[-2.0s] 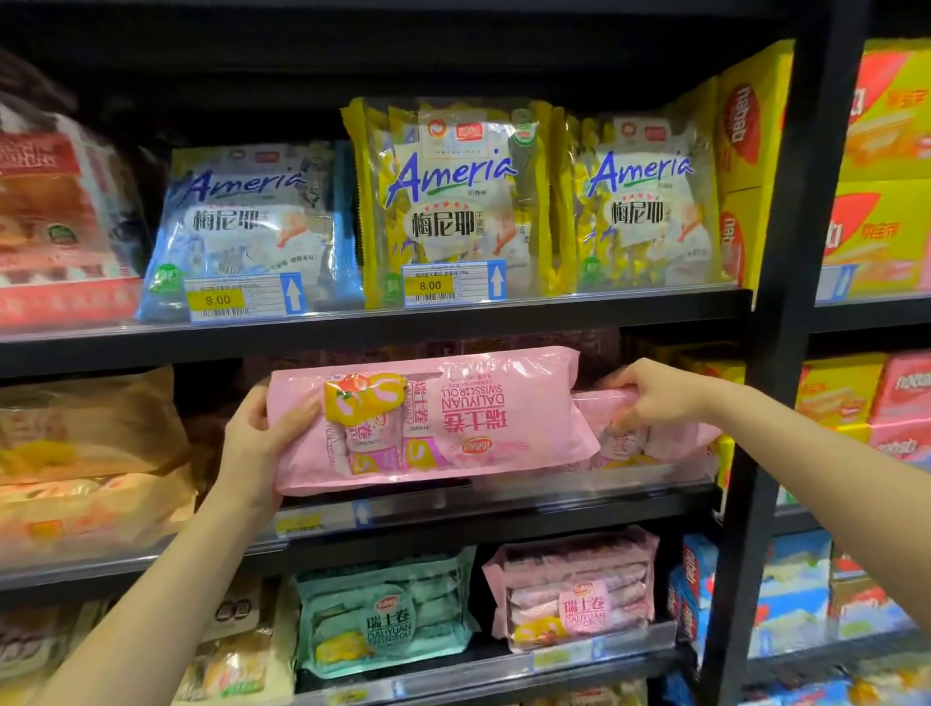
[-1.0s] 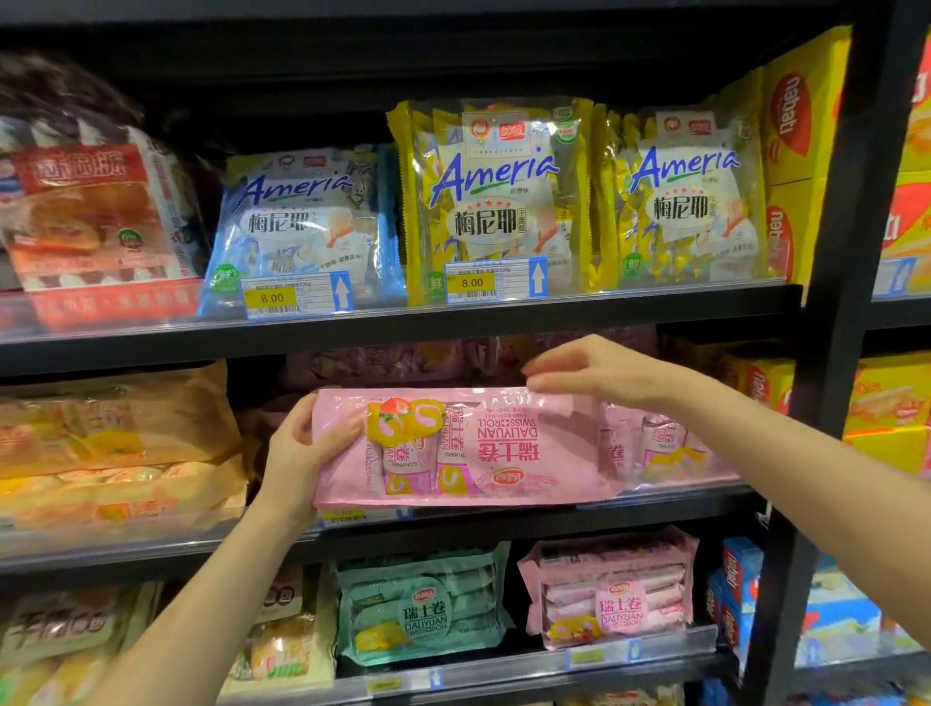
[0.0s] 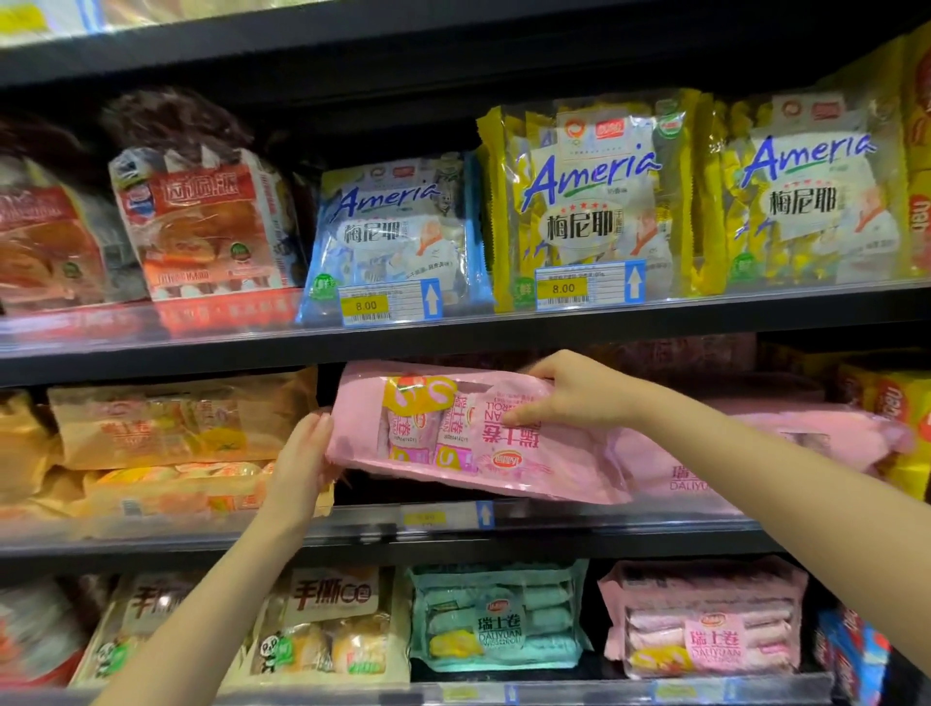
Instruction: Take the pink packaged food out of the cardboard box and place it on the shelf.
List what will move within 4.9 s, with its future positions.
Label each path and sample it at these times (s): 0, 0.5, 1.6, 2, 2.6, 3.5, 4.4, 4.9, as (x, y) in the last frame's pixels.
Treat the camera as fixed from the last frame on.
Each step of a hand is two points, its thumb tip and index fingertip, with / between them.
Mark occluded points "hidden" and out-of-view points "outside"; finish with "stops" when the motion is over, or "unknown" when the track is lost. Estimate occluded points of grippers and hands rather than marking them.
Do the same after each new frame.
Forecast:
pink Swiss roll package: (477, 434) (474, 440) (469, 472) (477, 472) (473, 469) (451, 464) (440, 466) (440, 466)
pink Swiss roll package: (764, 456) (764, 456) (764, 456) (764, 456) (764, 456) (730, 454) (715, 457) (709, 451)
left hand: (336, 416)/(353, 426) (377, 498)/(365, 476) (381, 490)/(349, 444) (389, 477)/(370, 424) (392, 474)/(370, 420) (594, 441)/(581, 387) (628, 475)/(630, 398) (630, 467)/(633, 397)
right hand: (498, 419)/(505, 407) (487, 420)/(494, 377) (512, 479)/(496, 395) (546, 478)/(517, 415) (537, 459)/(505, 404) (683, 460)/(689, 383) (777, 460)/(748, 382) (770, 452)/(747, 380)

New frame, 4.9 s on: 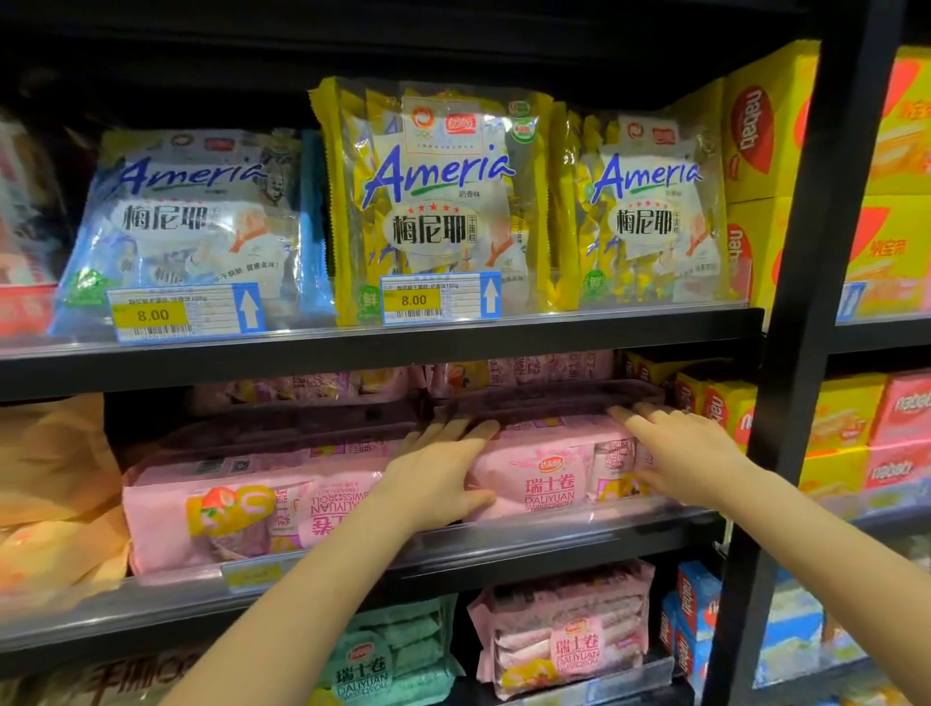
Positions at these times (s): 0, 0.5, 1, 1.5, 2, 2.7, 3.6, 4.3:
small red and white pie bag: (22, 233) (22, 233) (22, 233) (22, 233) outside outside outside outside
left hand: (495, 488)/(500, 412) (424, 469)/(419, 421) (134, 488)/(148, 432) outside outside outside outside outside
right hand: (622, 462)/(603, 391) (514, 460)/(496, 393) (283, 531)/(274, 466) outside outside/(16, 188) outside/(33, 200) outside/(25, 182) outside

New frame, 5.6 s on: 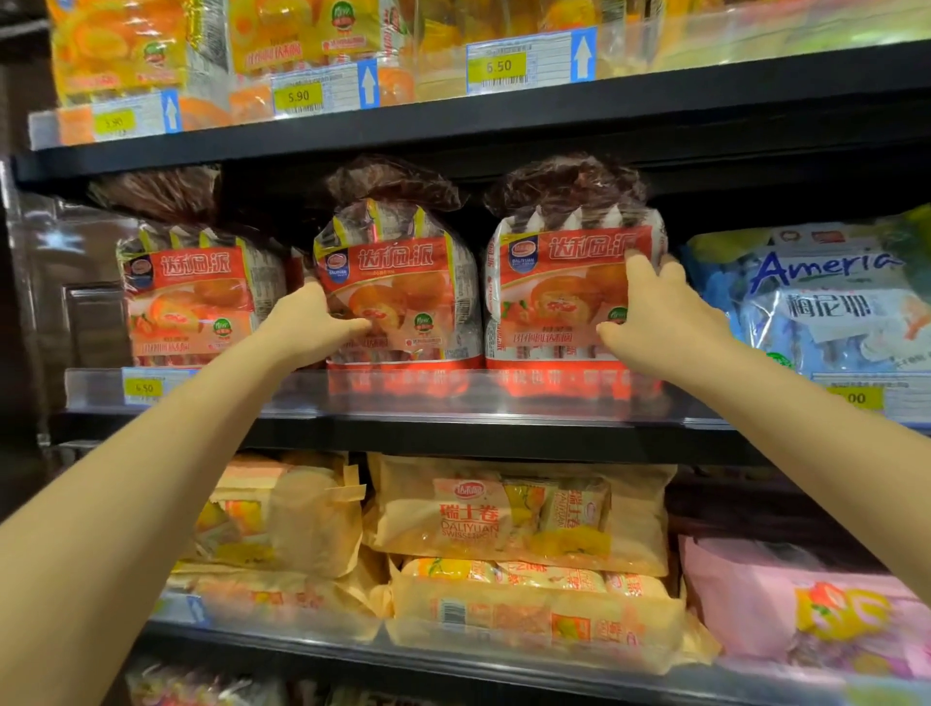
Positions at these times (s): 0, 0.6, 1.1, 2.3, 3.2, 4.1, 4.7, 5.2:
left hand: (374, 315)/(336, 290) (302, 362)/(279, 335) (161, 602)/(168, 541) outside outside outside outside outside
right hand: (602, 322)/(626, 268) (551, 365)/(579, 316) (391, 595)/(419, 523) outside outside outside outside outside

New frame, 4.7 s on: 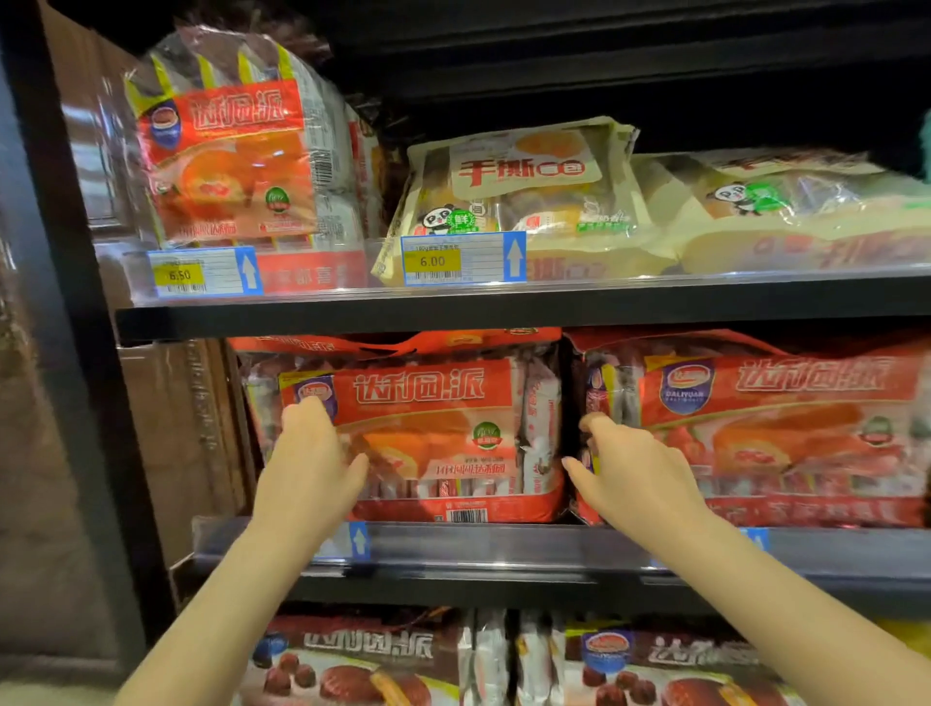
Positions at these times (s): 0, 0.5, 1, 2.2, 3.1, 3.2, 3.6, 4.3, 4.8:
large red strawberry pie pack: (756, 429) (756, 429) (744, 428) (675, 424) (635, 435) stops
left hand: (360, 450)/(331, 417) (621, 454)/(581, 387) (652, 464)/(601, 400) (606, 487)/(569, 434) outside outside outside outside outside
right hand: (560, 438)/(578, 400) (733, 452)/(749, 428) (871, 457)/outside (815, 460)/(913, 407) outside outside outside outside outside

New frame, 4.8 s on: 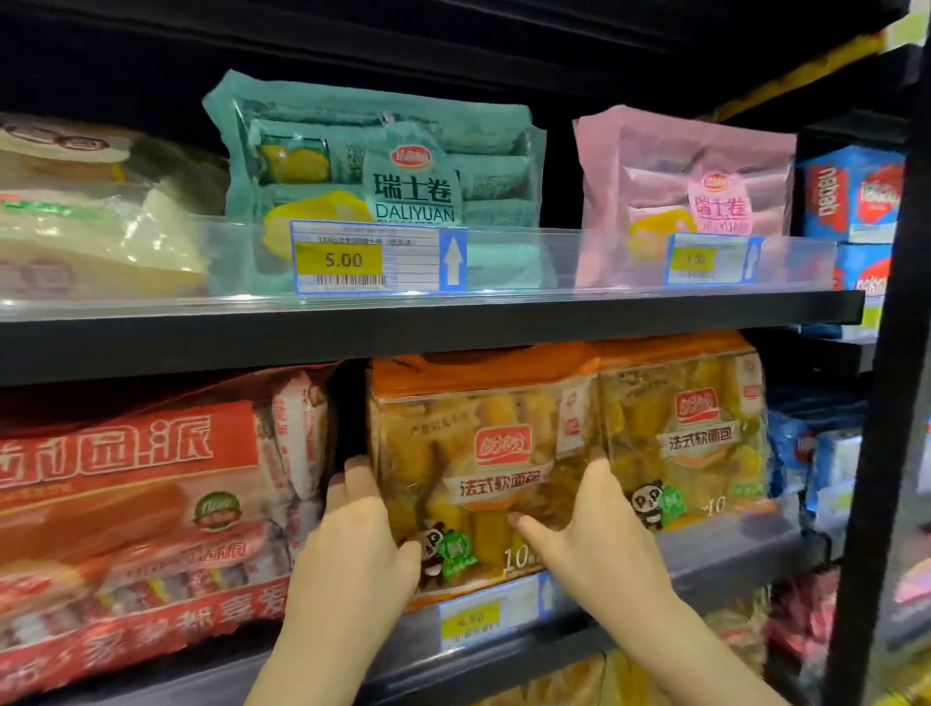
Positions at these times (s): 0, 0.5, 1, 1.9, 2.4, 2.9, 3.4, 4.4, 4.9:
orange French soft bread bag: (487, 469) (523, 474) (523, 474) (523, 474) (523, 474) (523, 474) (523, 474) hidden hidden
left hand: (413, 525)/(357, 445) (488, 514)/(421, 436) (700, 496)/(648, 426) (690, 492)/(634, 431) (695, 515)/(641, 444) (671, 544)/(646, 537) (302, 616)/(266, 613) unknown
right hand: (509, 507)/(581, 455) (612, 467)/(666, 396) (715, 458)/(767, 412) (698, 480)/(739, 436) (706, 482)/(756, 428) (677, 493)/(677, 471) (344, 592)/(345, 562) unknown

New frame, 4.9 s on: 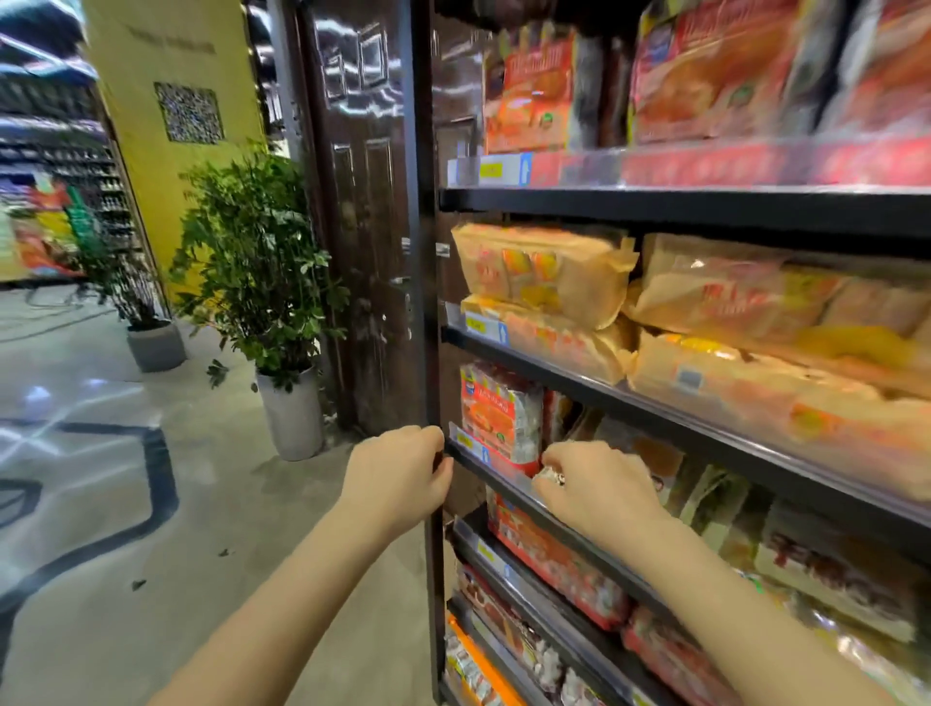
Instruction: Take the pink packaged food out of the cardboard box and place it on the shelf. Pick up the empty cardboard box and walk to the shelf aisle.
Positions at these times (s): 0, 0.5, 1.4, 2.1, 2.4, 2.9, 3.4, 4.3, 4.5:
left hand: (453, 445)/(439, 445) (391, 493)/(369, 480) unknown
right hand: (536, 461)/(543, 461) (554, 489)/(563, 485) unknown

